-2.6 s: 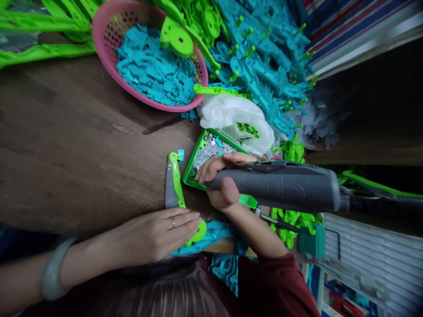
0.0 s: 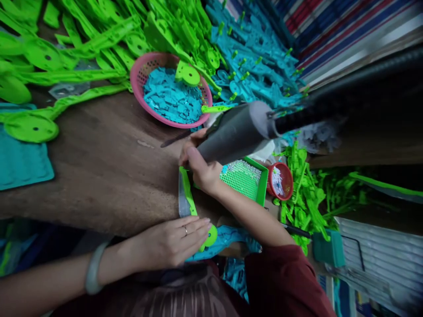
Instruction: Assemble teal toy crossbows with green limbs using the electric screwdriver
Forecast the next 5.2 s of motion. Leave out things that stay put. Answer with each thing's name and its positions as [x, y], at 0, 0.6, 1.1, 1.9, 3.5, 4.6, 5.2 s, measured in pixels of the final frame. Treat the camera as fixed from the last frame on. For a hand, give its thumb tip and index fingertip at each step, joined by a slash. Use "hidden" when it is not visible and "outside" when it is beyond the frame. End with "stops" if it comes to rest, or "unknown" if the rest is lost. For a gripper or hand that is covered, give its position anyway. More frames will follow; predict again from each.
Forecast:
grey electric screwdriver: [231, 135] [393, 239] [363, 147] stops
teal crossbow body: [231, 238] [214, 214] [201, 198] [192, 207] stops
green limb base half: hidden hidden hidden hidden [238, 214] outside outside
left hand: [196, 243]/[210, 236] [172, 230]/[199, 217] [210, 233]/[216, 215] [320, 256]/[314, 253] [246, 259]/[233, 239] outside outside
right hand: [186, 148]/[179, 149] [326, 199]/[320, 192] [225, 262]/[224, 262] outside [308, 243]/[279, 225] [220, 299]/[219, 294] [232, 309]/[226, 310]

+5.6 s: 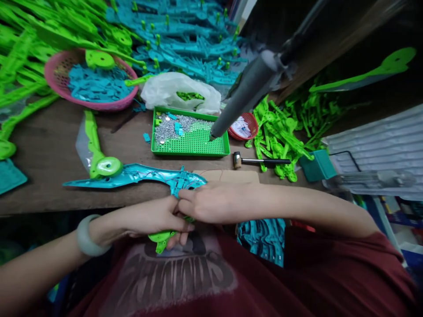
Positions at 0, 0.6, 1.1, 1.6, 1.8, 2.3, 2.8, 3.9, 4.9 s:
green limb base half: [164, 238] [167, 241] [174, 244] [179, 170] [173, 160] [197, 179] [200, 180] [203, 173] [204, 174]
left hand: [195, 230]/[187, 246] [200, 235]/[201, 236] [206, 234]/[193, 253] [189, 181]/[194, 174] [181, 167]/[188, 173] [203, 190]/[196, 211] [206, 187]/[200, 207] [206, 178]/[196, 197] [202, 184]/[195, 195]
right hand: [190, 215]/[187, 213] [191, 219]/[192, 223] [192, 228]/[193, 224] [215, 181]/[210, 183] [201, 199]/[190, 195] [214, 180]/[208, 176] [217, 166]/[213, 174] [214, 177]/[212, 173] [210, 176]/[205, 173]

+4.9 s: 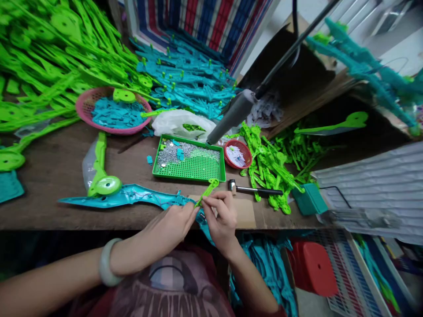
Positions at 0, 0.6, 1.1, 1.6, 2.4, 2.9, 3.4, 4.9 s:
teal crossbow body: [171, 202] [171, 202] [171, 202] [169, 207] [156, 200] stops
green limb base half: [200, 201] [211, 201] hidden hidden [227, 216] [228, 199] [227, 211] [225, 208]
left hand: [197, 210]/[189, 222] [208, 210]/[201, 225] [258, 241]/[253, 194] [214, 233]/[216, 233] [204, 235]/[211, 232] [210, 225]/[211, 225] [208, 227]/[208, 228] [207, 217]/[202, 221]
right hand: [206, 203]/[201, 200] [211, 203]/[216, 196] unknown

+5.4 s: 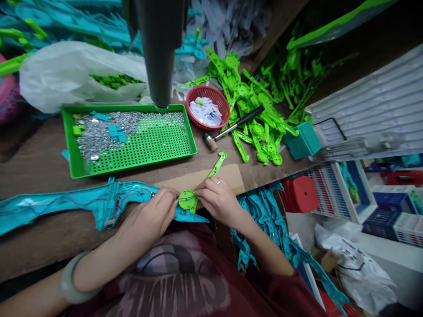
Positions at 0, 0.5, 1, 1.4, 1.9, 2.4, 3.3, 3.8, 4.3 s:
teal crossbow body: [108, 203] [109, 202] [106, 203] [107, 203] [109, 203] [109, 200] [107, 203] [122, 187] [108, 201]
green limb base half: [201, 187] [201, 187] [202, 186] [201, 186] [206, 182] [206, 181] [205, 182] [206, 178] [202, 182]
left hand: [177, 202]/[179, 201] [175, 212]/[175, 215] [175, 210]/[175, 214] [173, 206]/[175, 209] [168, 198]/[170, 204] [165, 200]/[167, 203] [171, 220]/[169, 218] [175, 188]/[185, 177] [159, 224]/[176, 207]
right hand: [196, 197]/[194, 197] [197, 196]/[195, 198] [196, 194]/[196, 197] [196, 191]/[196, 196] [189, 204]/[184, 201] [186, 209]/[183, 201] [192, 213]/[185, 205] [207, 20]/[213, 12] outside/[241, 23]

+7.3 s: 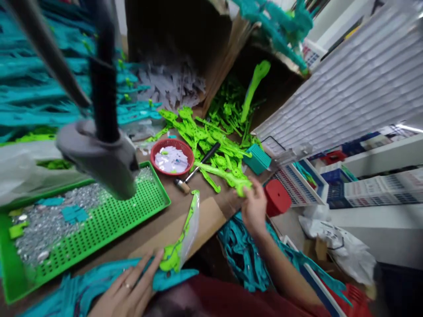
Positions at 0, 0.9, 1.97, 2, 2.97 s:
teal crossbow body: [76, 292] [65, 314] [67, 313] [66, 314] [65, 316]
green limb cover half: [225, 176] [195, 226] [185, 231] stops
translucent plastic blade insert: [191, 231] [191, 231] [197, 215] [197, 215] [195, 228]
left hand: [144, 297]/[161, 277] [146, 295]/[155, 285] [152, 296]/[159, 284] [152, 296]/[160, 283] [142, 304]/[161, 275]
right hand: [245, 183]/[250, 176] [193, 258]/[192, 233] [178, 275]/[171, 254] [179, 276]/[172, 256] [231, 179]/[228, 200]

